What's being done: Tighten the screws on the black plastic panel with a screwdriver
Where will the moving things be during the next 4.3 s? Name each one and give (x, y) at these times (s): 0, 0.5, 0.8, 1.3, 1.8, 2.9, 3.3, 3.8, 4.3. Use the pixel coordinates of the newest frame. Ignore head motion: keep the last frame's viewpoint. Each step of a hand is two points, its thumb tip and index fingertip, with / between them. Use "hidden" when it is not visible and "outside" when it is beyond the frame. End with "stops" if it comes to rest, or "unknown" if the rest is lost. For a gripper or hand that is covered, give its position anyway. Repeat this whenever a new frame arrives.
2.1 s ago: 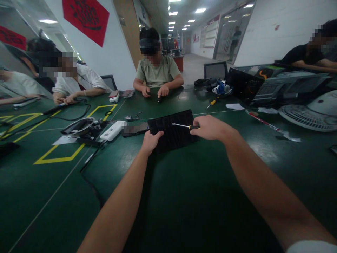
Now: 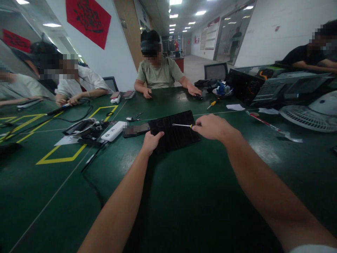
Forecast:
yellow and black screwdriver: (189, 126) (189, 126) (189, 126) (189, 125) (189, 125) (189, 125) (190, 125) (194, 124) (197, 124)
black plastic panel: (174, 131) (174, 131) (174, 131) (174, 131) (174, 131) (174, 130) (174, 130) (178, 130) (182, 130)
right hand: (193, 126)/(197, 130) (195, 130)/(196, 127) (195, 129)/(196, 127) (194, 128)/(196, 127) (193, 126)/(197, 128) (193, 125)/(198, 128) (196, 129)/(197, 126) (201, 129)/(200, 125) (203, 128)/(205, 124)

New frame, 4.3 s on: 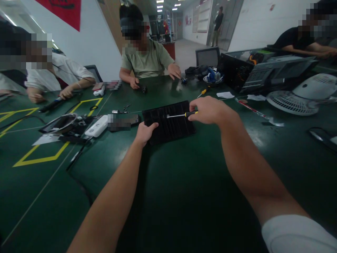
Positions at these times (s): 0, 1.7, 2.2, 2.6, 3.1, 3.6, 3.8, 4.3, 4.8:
left hand: (159, 124)/(156, 123) (143, 120)/(143, 117) unknown

